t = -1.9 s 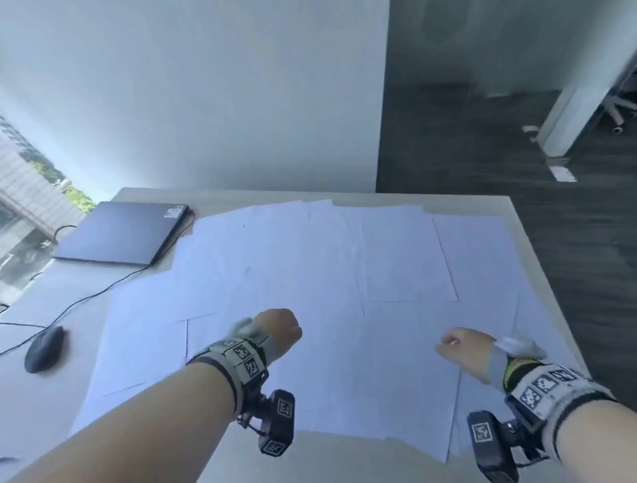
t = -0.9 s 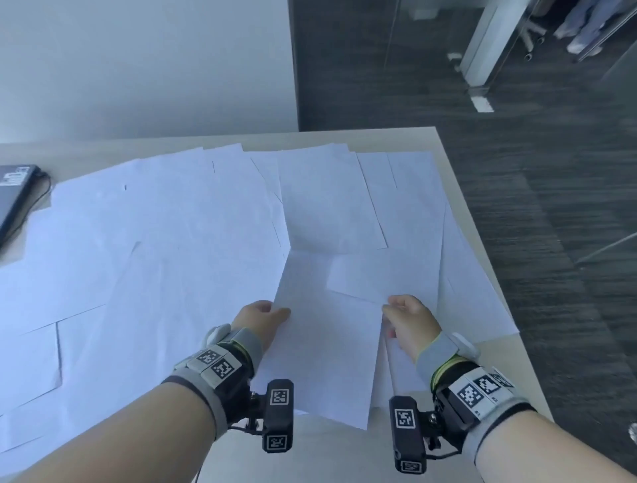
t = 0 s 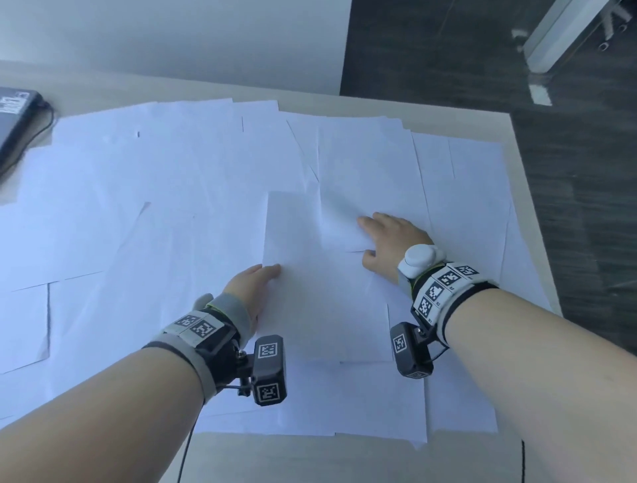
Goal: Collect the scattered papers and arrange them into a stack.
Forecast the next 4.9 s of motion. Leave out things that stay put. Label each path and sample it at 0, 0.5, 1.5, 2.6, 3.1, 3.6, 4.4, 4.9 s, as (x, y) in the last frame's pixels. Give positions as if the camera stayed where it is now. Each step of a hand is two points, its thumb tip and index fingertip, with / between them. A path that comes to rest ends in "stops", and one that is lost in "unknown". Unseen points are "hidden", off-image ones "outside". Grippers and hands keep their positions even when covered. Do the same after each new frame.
stack of white paper: (320, 284) (321, 302) (318, 272) (318, 274) (319, 275) (323, 276) (343, 323) (353, 325)
white paper sheet: (370, 184) (336, 209) hidden hidden hidden hidden hidden hidden
white paper sheet: hidden (446, 239) (446, 239) (446, 239) (446, 241) (463, 234) hidden hidden
left hand: (282, 265)/(283, 273) (271, 244)/(273, 267) (283, 289)/(284, 280) (282, 286)/(283, 279) (281, 288)/(284, 278) (283, 294)/(286, 281) (301, 320)/(304, 312) (309, 321)/(307, 313)
right hand: (374, 249)/(363, 223) (353, 283)/(341, 271) (415, 307)/(404, 266) (408, 306)/(404, 265) (421, 300)/(410, 261) (446, 275)/(435, 248) (438, 322)/(455, 302) (420, 324)/(419, 322)

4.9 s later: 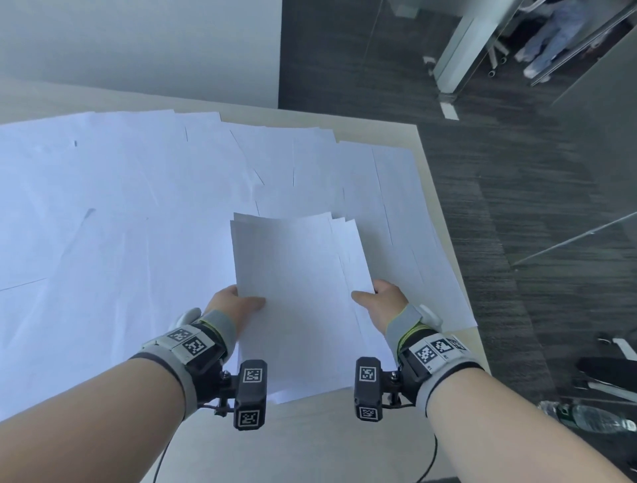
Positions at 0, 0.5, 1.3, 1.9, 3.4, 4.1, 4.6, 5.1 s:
stack of white paper: (302, 302) (317, 302) (346, 316) (376, 312) (459, 262) (417, 208) (400, 245) (401, 245)
left hand: (262, 303)/(261, 297) (283, 316)/(285, 314) (297, 310)/(287, 327) (301, 313)/(306, 274) (330, 242)/(313, 252) (331, 229)/(332, 210) (349, 280)/(336, 250) (360, 283)/(350, 257)
right hand: (357, 295)/(356, 294) (359, 279)/(380, 283) (400, 319)/(392, 315) (416, 332)/(412, 324) (471, 298)/(471, 298) (432, 280)/(432, 267) (414, 283)/(417, 272) (406, 292)/(409, 289)

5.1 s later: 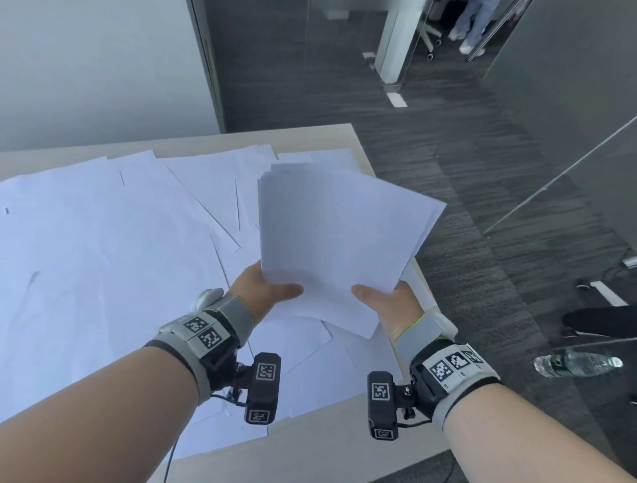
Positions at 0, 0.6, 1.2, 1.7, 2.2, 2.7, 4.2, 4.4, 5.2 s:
stack of white paper: (338, 244) (295, 307) (288, 307) (288, 308) (289, 310) (286, 308) (212, 285) (217, 297) (241, 289)
white paper sheet: hidden (372, 281) (372, 280) (376, 282) (362, 285) (388, 298) (336, 323) (380, 266) hidden
left hand: (303, 290)/(295, 266) (271, 307)/(261, 316) (268, 306)/(251, 319) (267, 311)/(255, 318) (265, 310)/(254, 318) (263, 312)/(252, 318) (194, 302)/(191, 316) (190, 311)/(183, 323) (215, 297)/(209, 303)
right hand: (353, 288)/(355, 285) (381, 297)/(384, 289) (377, 304)/(416, 280) (417, 288)/(413, 285) (384, 285)/(386, 301) (438, 307)/(431, 305) (403, 321)/(393, 321) (424, 306)/(419, 301) (301, 299)/(314, 274)

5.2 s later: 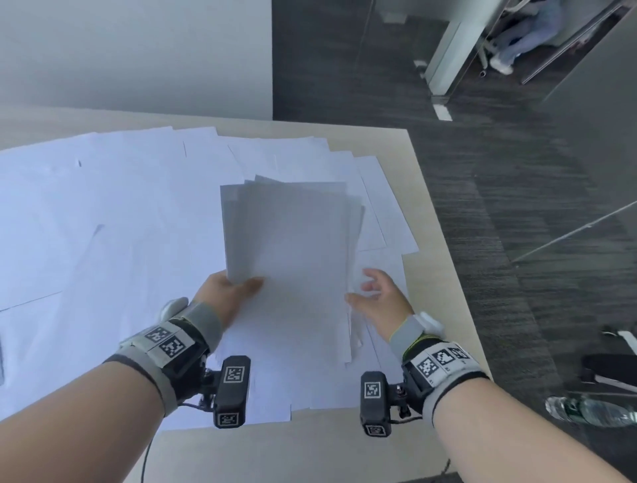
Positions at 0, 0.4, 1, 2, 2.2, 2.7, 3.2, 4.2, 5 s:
stack of white paper: (291, 274) (295, 210) (285, 231) (271, 234) (277, 239) (290, 246) (282, 301) stops
pair of white paper sheets: hidden hidden hidden hidden hidden hidden (376, 321) (354, 312) (352, 308)
left hand: (267, 277)/(259, 281) (257, 237)/(249, 227) (242, 226)/(240, 201) (246, 218)/(231, 201) (248, 254)/(241, 233) (252, 256)/(253, 260) (248, 296)/(249, 302) stops
right hand: (346, 293)/(359, 271) (340, 247)/(339, 237) (331, 234)/(332, 222) (351, 174)/(335, 192) (305, 250)/(314, 239) (330, 254)/(332, 266) (395, 298)/(402, 291) (355, 293)/(360, 291) (349, 311)/(355, 317)

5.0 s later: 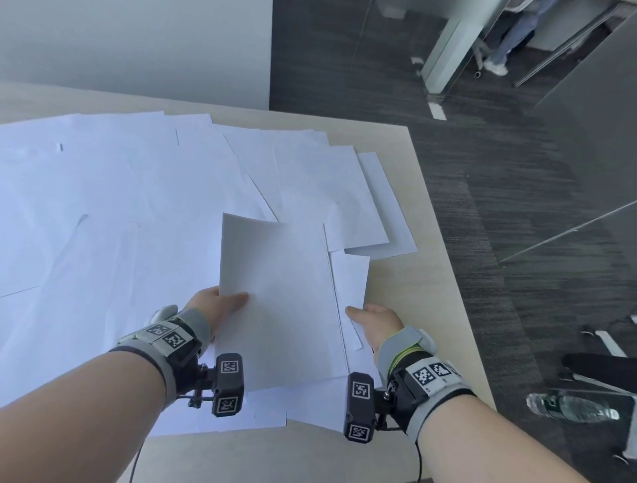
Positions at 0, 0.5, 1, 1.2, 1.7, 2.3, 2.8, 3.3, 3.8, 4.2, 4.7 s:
stack of white paper: (281, 304) (277, 299) (305, 325) (337, 349) (308, 296) (273, 250) (286, 249) (266, 257) (269, 262) (269, 265) (278, 264)
pair of white paper sheets: (350, 309) (396, 335) (431, 340) hidden hidden hidden hidden hidden hidden hidden hidden
few white paper sheets: hidden hidden hidden hidden (352, 193) (352, 193) (352, 193) (352, 193) (344, 200) (339, 200) (340, 207)
left hand: (246, 296)/(244, 298) (246, 298)/(242, 298) (273, 308)/(276, 309) (294, 312)/(285, 322) (279, 288)/(277, 288) (224, 251)/(226, 221) (235, 266)/(239, 251) (239, 250)/(236, 260) (249, 257)/(247, 264) stops
right hand: (348, 311)/(353, 318) (447, 339)/(439, 340) (488, 351)/(478, 353) (416, 349)/(416, 367) (370, 301)/(382, 289) (304, 270)/(308, 250) (306, 280)/(317, 280) (380, 230)/(381, 235) (358, 225)/(389, 209) (353, 218)/(383, 200) (358, 229)/(357, 228)

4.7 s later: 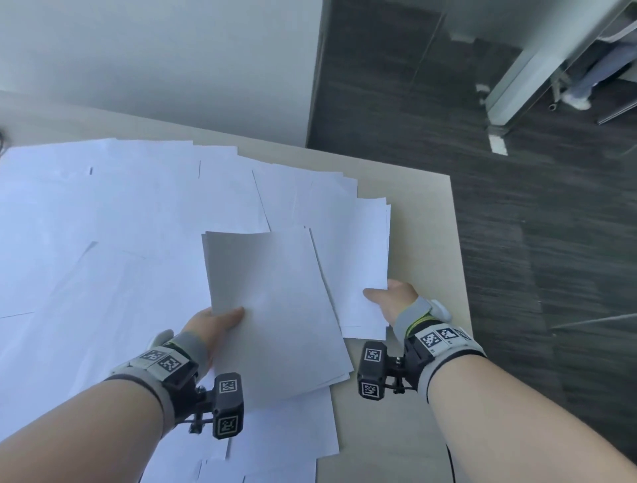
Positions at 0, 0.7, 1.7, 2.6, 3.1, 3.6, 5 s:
stack of white paper: (277, 314) (268, 337) (267, 300) (419, 361) (423, 365) stops
few white paper sheets: (350, 267) (372, 312) hidden hidden hidden hidden hidden
loose white paper sheets: hidden hidden (339, 234) (339, 234) (339, 234) (339, 234) (252, 202)
left hand: (244, 312)/(241, 318) (225, 329)/(223, 333) (201, 339)/(204, 309) (309, 340)/(319, 304) (293, 310)/(271, 246) (263, 314)/(241, 242) (257, 313)/(240, 243)
right hand: (367, 293)/(368, 291) (408, 360)/(405, 352) (285, 353)/(283, 333) (472, 403)/(465, 396) (390, 312)/(403, 293) (368, 265)/(381, 250) (286, 196)/(292, 213)

